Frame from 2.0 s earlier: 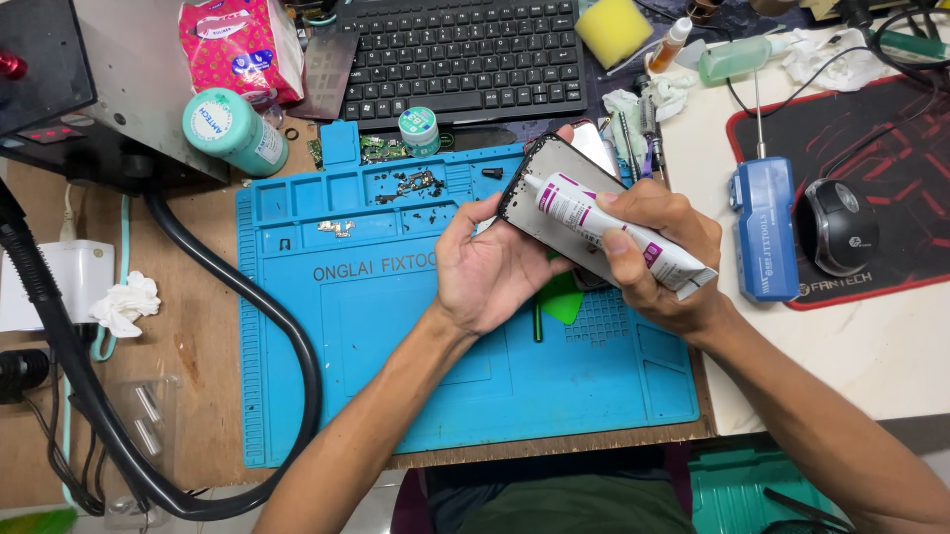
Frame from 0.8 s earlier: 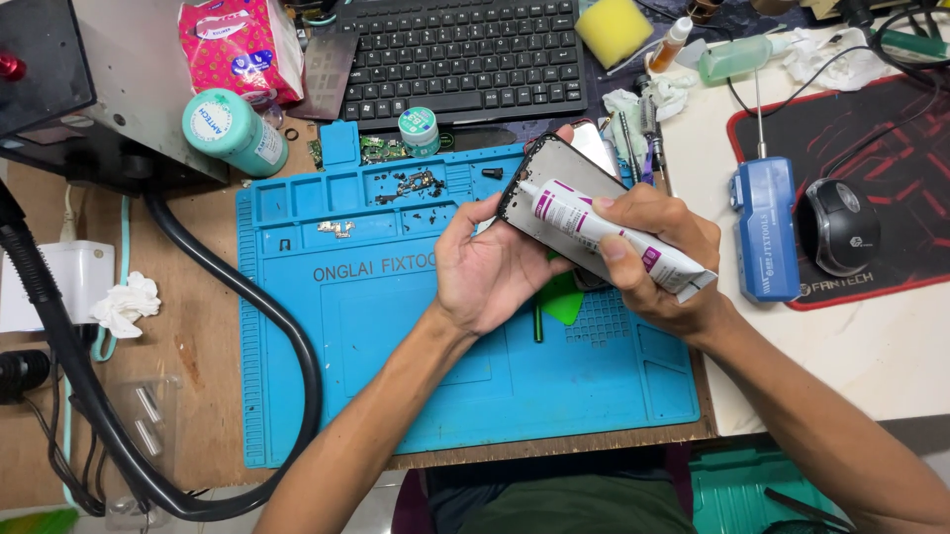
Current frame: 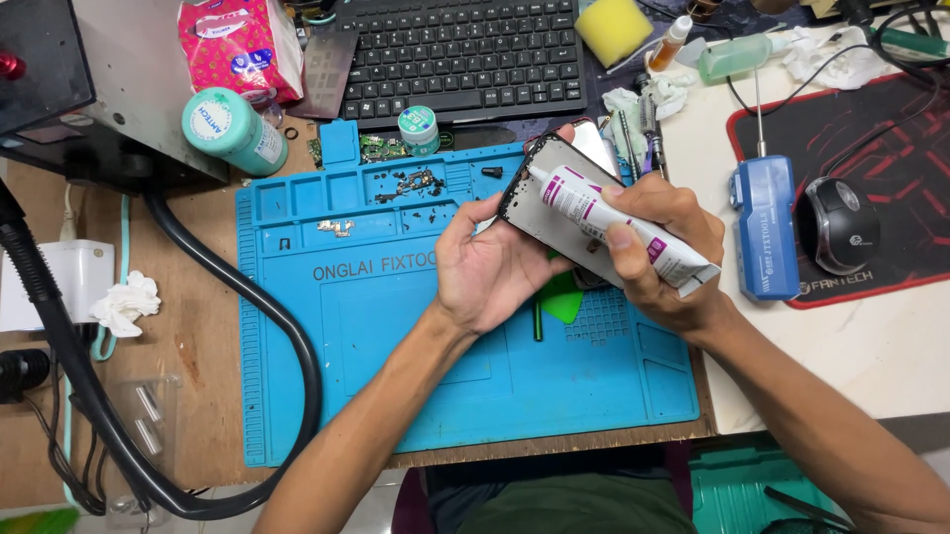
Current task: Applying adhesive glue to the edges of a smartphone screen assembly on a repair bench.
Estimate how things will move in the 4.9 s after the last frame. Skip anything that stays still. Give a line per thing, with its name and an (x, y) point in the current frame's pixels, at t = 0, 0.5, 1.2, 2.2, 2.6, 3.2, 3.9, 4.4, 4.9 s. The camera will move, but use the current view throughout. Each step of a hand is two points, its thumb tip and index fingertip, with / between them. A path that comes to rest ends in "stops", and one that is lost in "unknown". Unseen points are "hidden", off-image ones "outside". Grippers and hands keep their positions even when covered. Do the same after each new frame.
white and purple glue tube: (623, 231) (625, 229) (626, 227) (629, 223) (634, 220) (636, 218) (633, 220) (632, 222) (640, 214)
right hand: (619, 227)/(617, 197) (622, 227)/(618, 194) (626, 224)/(624, 193) (630, 220)/(626, 187) (629, 218)/(627, 185) (633, 214)/(629, 181) (630, 218)/(627, 185) (631, 218)/(629, 186) (641, 212)/(640, 180)

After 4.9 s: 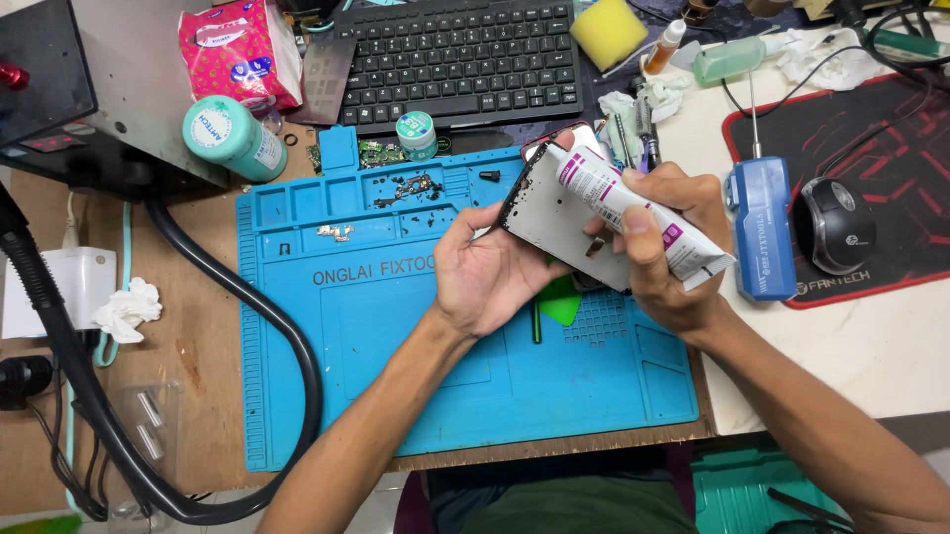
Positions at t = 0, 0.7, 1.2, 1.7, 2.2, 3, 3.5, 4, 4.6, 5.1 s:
grey smartphone frame with black edges: (576, 218) (576, 217) (576, 218) (577, 217) (562, 201) (547, 173) (566, 216) (546, 233) (538, 242) (540, 246)
white and purple glue tube: (635, 217) (636, 217) (639, 218) (637, 218) (681, 211) (746, 134) (751, 123) (686, 162) (623, 215) (626, 215)
left hand: (496, 206)/(569, 183) (496, 206)/(570, 182) (497, 208)/(568, 182) (500, 205)/(575, 173) (462, 170)/(538, 124) (423, 155)/(491, 120) (496, 173)/(562, 160) (505, 181)/(590, 194) (508, 196)/(569, 194) (507, 189)/(570, 188)
right hand: (636, 214)/(635, 183) (636, 214)/(635, 181) (639, 213)/(638, 179) (634, 213)/(643, 191) (675, 214)/(680, 189) (790, 119)/(752, 109) (800, 104)/(754, 94) (690, 164)/(696, 130) (614, 223)/(617, 189) (623, 225)/(626, 186)

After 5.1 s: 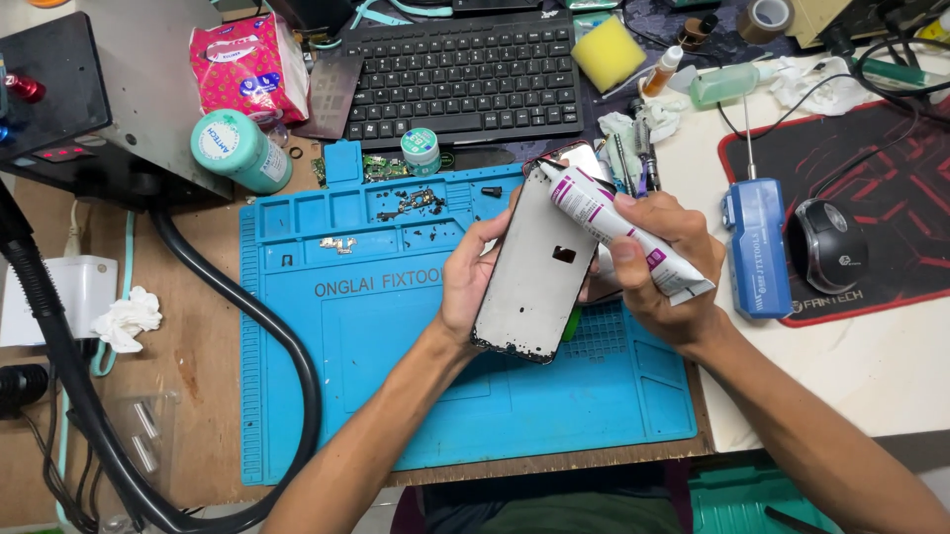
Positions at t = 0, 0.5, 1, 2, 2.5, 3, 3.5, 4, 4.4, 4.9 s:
left hand: (510, 206)/(571, 207) (513, 207)/(574, 209) (518, 205)/(576, 208) (521, 214)/(578, 217) (519, 208)/(574, 218) (519, 214)/(574, 214) (509, 204)/(568, 222) (515, 209)/(564, 229) (522, 213)/(567, 223) (516, 208)/(570, 223)
right hand: (622, 243)/(625, 205) (626, 244)/(628, 207) (627, 244)/(626, 207) (627, 240)/(624, 207) (626, 240)/(623, 207) (625, 242)/(622, 211) (620, 250)/(619, 220) stops

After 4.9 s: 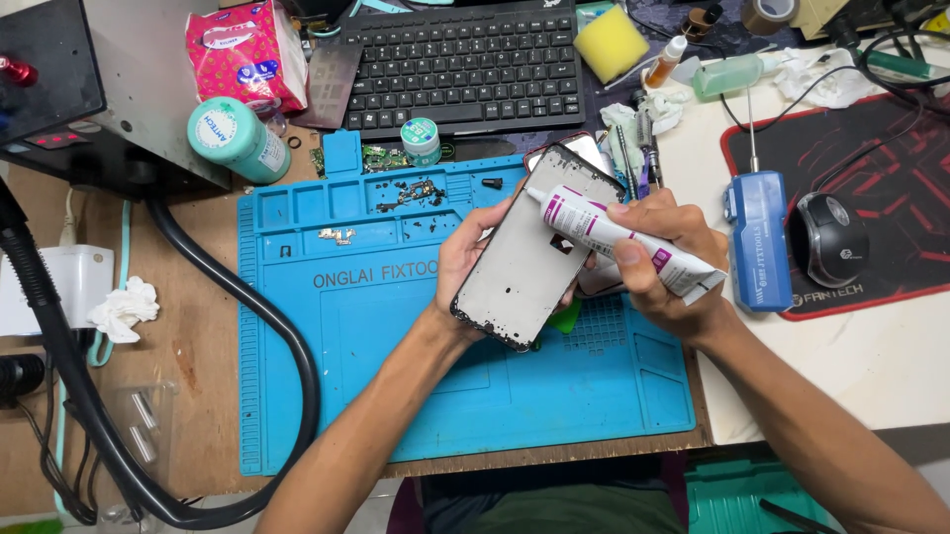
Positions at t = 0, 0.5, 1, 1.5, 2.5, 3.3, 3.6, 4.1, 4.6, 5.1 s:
white and purple glue tube: (626, 242) (629, 239) (629, 240) (633, 238) (644, 222) (647, 223) (645, 224) (644, 226) (641, 231) (637, 234)
right hand: (622, 243)/(621, 217) (626, 239)/(624, 214) (626, 239)/(624, 215) (629, 235)/(627, 211) (647, 220)/(643, 196) (646, 219)/(644, 194) (644, 220)/(641, 195) (642, 219)/(639, 196) (638, 224)/(634, 201) (633, 230)/(630, 206)

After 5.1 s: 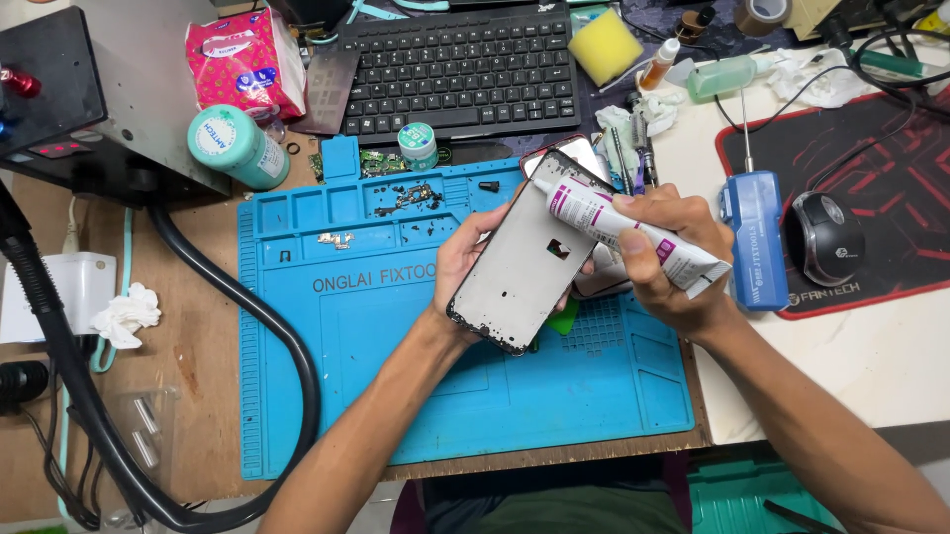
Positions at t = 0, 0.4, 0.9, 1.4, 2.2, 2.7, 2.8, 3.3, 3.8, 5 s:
grey smartphone frame with black edges: (534, 251) (534, 250) (528, 236) (537, 247) (542, 247) (541, 246) (541, 245) (543, 251) (568, 297) (565, 309)
white and purple glue tube: (631, 234) (631, 238) (587, 288) (558, 312) (559, 307) (557, 307) (559, 308) (649, 194) (565, 199) (538, 213)
left hand: (515, 207)/(573, 222) (511, 204)/(569, 221) (505, 195)/(558, 216) (519, 194)/(559, 211) (524, 198)/(563, 201) (523, 192)/(560, 197) (519, 191)/(556, 199) (522, 206)/(579, 224) (554, 234)/(588, 280) (553, 240)/(579, 273)
right hand: (626, 230)/(623, 207) (628, 237)/(626, 213) (579, 299)/(577, 268) (553, 321)/(541, 289) (553, 314)/(539, 285) (552, 315)/(538, 285) (554, 315)/(541, 286) (646, 234)/(674, 187) (556, 251)/(562, 203) (541, 265)/(537, 220)

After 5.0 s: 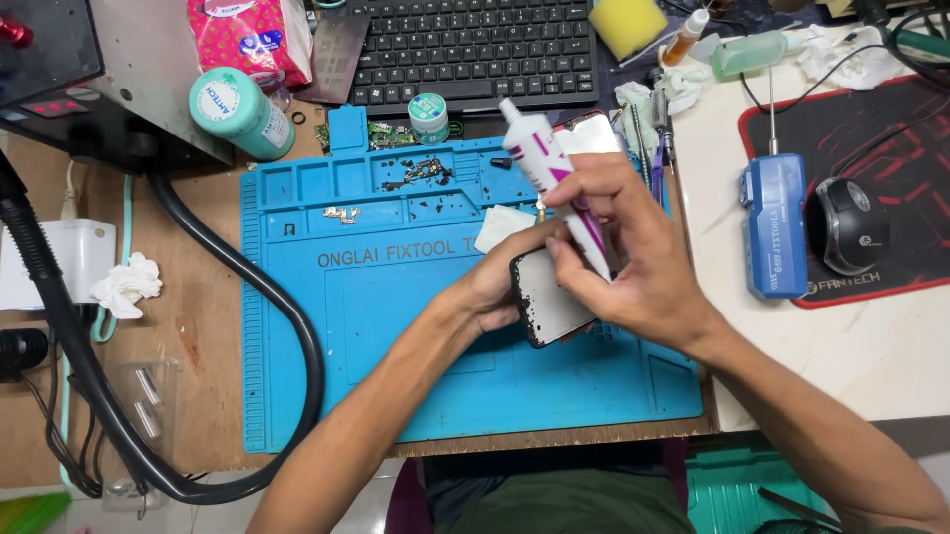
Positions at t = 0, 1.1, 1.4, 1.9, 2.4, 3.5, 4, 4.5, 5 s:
grey smartphone frame with black edges: (579, 289) (571, 296) (567, 299) (564, 301) (585, 266) (569, 211) (557, 202) stops
white and purple glue tube: (558, 187) (534, 227) (520, 230) (511, 239) (725, 56) (603, 252) (590, 284) stops
left hand: (570, 218)/(594, 253) (566, 222)/(596, 239) (569, 225)/(596, 236) (568, 226)/(589, 227) (570, 215)/(626, 211) (523, 164)/(580, 163) (521, 166)/(563, 146) stops
right hand: (559, 242)/(557, 194) (562, 272)/(529, 251) (544, 275)/(512, 263) (542, 271)/(503, 267) (701, 91)/(737, 46) (597, 279)/(605, 226) (590, 300)/(593, 261) (585, 302)/(585, 267) (584, 298)/(584, 264)

